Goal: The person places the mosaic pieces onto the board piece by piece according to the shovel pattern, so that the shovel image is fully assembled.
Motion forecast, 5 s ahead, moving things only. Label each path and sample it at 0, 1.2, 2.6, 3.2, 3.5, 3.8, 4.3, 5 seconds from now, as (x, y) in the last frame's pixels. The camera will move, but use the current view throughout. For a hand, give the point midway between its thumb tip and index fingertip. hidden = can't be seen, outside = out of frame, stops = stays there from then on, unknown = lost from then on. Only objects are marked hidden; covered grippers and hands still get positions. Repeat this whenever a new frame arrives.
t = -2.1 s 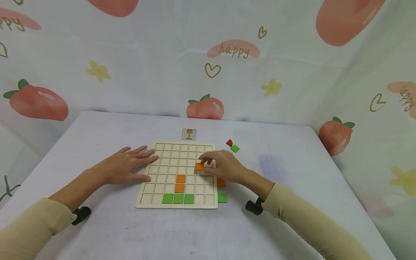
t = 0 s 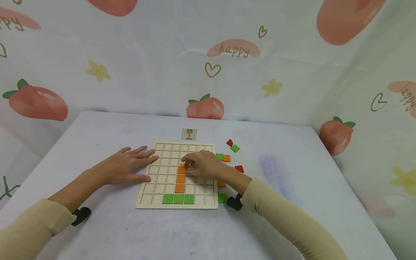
orange square tile: hidden (228, 172) (202, 158) (188, 160) (187, 162) (184, 162) stops
right hand: (181, 168) (227, 170) (201, 157) (186, 159) (184, 160) (182, 161) (181, 161) (192, 158)

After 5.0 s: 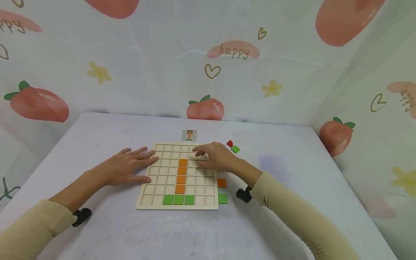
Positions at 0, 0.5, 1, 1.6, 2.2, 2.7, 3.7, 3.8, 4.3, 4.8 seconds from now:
orange square tile: (220, 168) (220, 168) (220, 168) (220, 165) (201, 162) (193, 163) stops
right hand: (192, 159) (214, 159) (219, 167) (219, 163) (200, 161) (192, 163) (190, 162) (190, 162) (206, 155) (225, 158)

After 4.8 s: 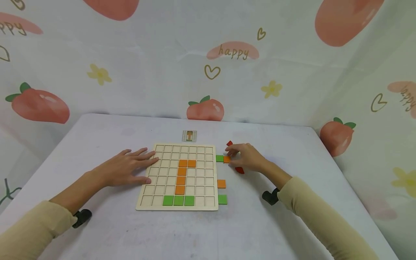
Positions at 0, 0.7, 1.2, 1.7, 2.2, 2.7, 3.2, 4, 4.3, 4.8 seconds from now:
orange square tile: (227, 160) (227, 159) (220, 153) (200, 153) (189, 156) (185, 156) stops
right hand: (225, 159) (226, 158) (219, 151) (198, 153) (188, 155) (182, 155) (181, 155) (181, 157) (180, 157) (188, 154)

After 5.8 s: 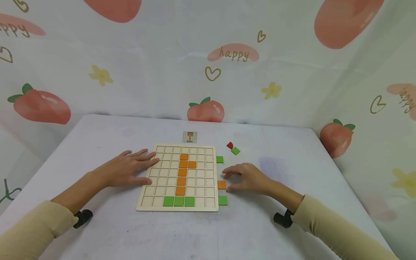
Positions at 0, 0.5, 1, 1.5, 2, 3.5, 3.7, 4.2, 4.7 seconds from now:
orange square tile: (222, 185) (222, 185) (222, 181) (211, 166) (187, 163) (174, 164) stops
right hand: (223, 183) (221, 184) (222, 181) (209, 167) (186, 163) (171, 164) (171, 163) (177, 163) (207, 171)

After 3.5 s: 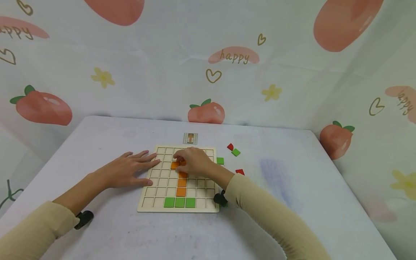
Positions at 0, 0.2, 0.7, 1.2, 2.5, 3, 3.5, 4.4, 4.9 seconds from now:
green square tile: (224, 202) (224, 202) (224, 202) (224, 202) (223, 196) (222, 186) (211, 168) (195, 158) (194, 159)
right hand: (172, 165) (172, 164) (178, 164) (207, 172) (221, 198) (222, 186) (209, 168) (192, 157) (191, 158)

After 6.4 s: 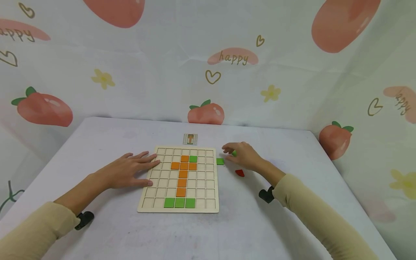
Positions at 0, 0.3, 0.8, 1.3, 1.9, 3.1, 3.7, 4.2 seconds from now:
green square tile: (220, 161) (220, 161) (220, 161) (220, 161) (220, 160) (191, 151) (187, 152) (186, 151)
right hand: (222, 155) (223, 159) (221, 161) (220, 160) (220, 158) (191, 149) (187, 149) (186, 150)

